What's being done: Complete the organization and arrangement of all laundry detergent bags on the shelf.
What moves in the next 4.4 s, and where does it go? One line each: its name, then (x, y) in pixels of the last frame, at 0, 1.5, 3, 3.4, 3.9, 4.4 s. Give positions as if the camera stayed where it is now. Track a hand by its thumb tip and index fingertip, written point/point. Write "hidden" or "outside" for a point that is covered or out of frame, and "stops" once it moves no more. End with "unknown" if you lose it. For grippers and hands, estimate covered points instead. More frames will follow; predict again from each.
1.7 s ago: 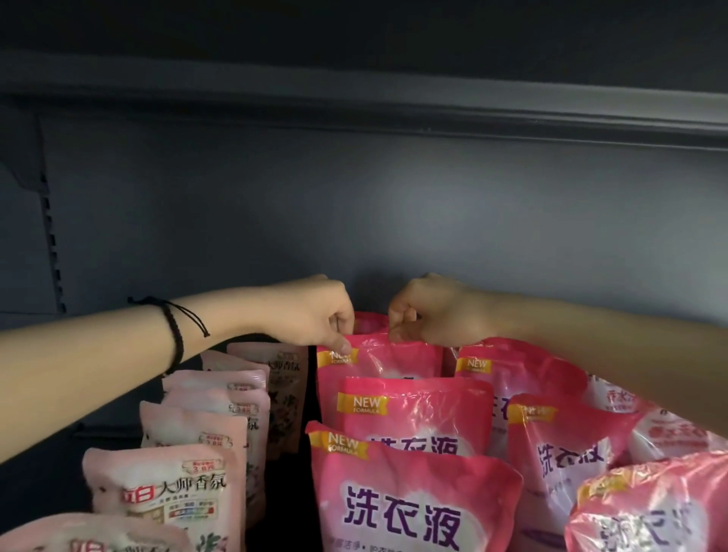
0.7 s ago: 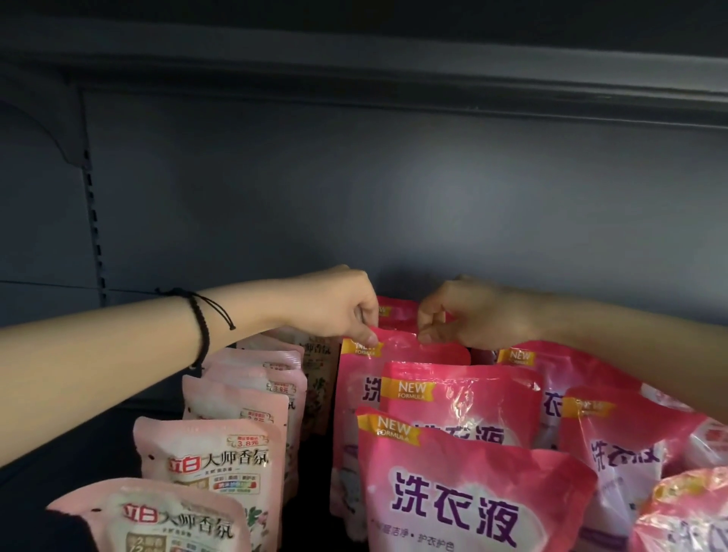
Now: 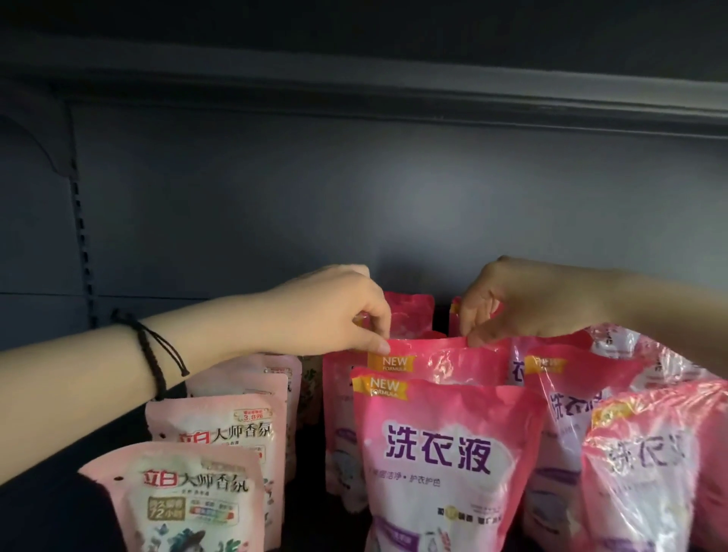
hot pink detergent pouch with baby picture: (438, 370) (485, 470) stops
hot pink detergent pouch with baby picture: (446, 478) (436, 550) (398, 534) stops
hot pink detergent pouch with baby picture: (569, 444) (569, 444) (580, 463) (568, 464) (588, 487) (638, 516)
left hand: (400, 352)/(388, 350) (350, 523)/(342, 456) (601, 509)/(594, 503) (586, 493)/(595, 498) (573, 519)/(565, 513) outside
right hand: (462, 347)/(459, 349) (526, 464)/(525, 387) (716, 537)/(716, 530) (694, 506)/(672, 521) (682, 512)/(658, 519) outside

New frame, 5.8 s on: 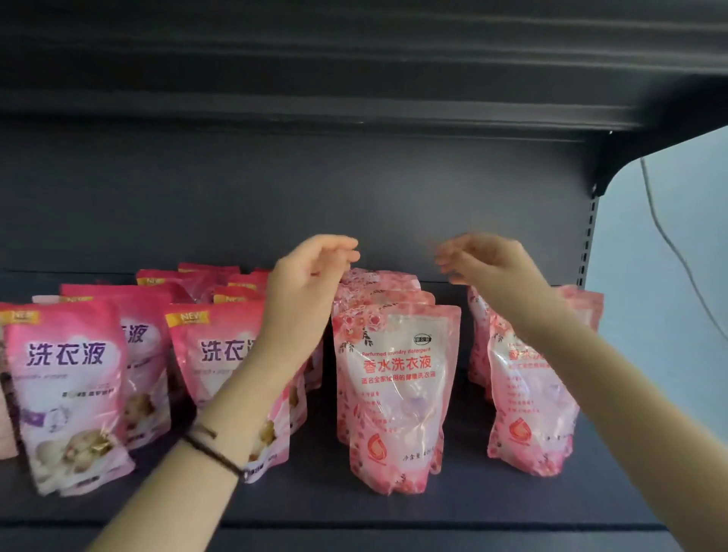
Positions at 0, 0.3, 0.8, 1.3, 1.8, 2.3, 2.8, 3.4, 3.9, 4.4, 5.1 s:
light pink floral detergent pouch: (396, 395) (398, 397) (385, 394) (374, 388) stops
light pink floral detergent pouch: hidden hidden hidden hidden (585, 354) (585, 354) (552, 304) (515, 307) (525, 298) stops
light pink floral detergent pouch: (501, 284) (501, 284) (501, 284) (501, 284) (501, 284) (501, 284) (501, 284) (501, 284) (506, 288) (483, 291) (479, 281)
left hand: (343, 251)/(360, 245) (342, 380)/(333, 354) (339, 379)/(340, 371) (394, 315)/(406, 296) (517, 302)/(513, 301) (539, 305)/(530, 312) (535, 300)/(529, 290) (493, 288)/(490, 287) (506, 268)/(498, 267) (464, 284)/(464, 279) (522, 203)/(539, 203)
right hand: (447, 253)/(433, 254) (454, 344)/(443, 334) (428, 368)/(410, 387) (451, 343)/(444, 316) (600, 317)/(587, 296) (597, 305)/(606, 312) (576, 305)/(572, 297) (530, 292)/(524, 294) (533, 263)/(532, 266) (509, 274)/(510, 276) (572, 260)/(563, 264)

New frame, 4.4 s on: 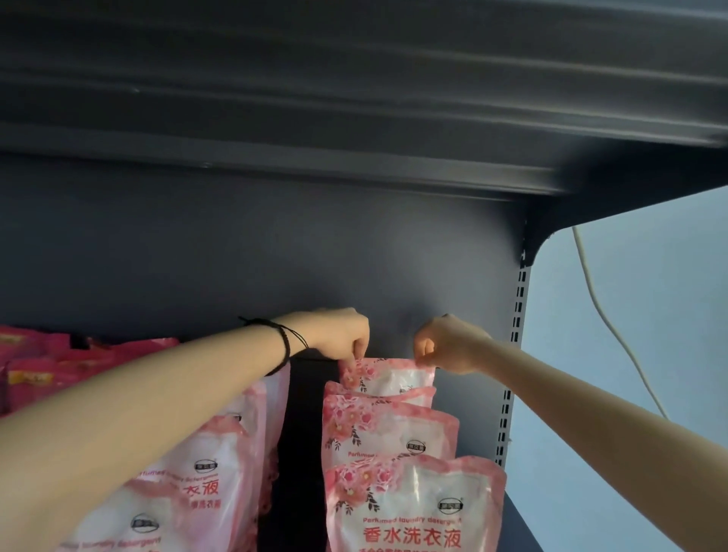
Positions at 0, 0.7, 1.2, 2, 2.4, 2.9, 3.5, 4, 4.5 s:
light pink floral detergent pouch: (414, 526) (414, 526) outside outside outside outside outside outside outside
light pink floral detergent pouch: (387, 378) (370, 373) stops
left hand: (354, 373)/(358, 364) (375, 298)/(397, 300) (310, 494)/(350, 469) (281, 549)/outside (282, 538)/outside outside/(273, 498) outside outside (268, 411)/(310, 394)
right hand: (416, 360)/(417, 362) (471, 364)/(457, 371) (499, 541)/(456, 517) outside outside outside outside outside (471, 456)/(452, 441)

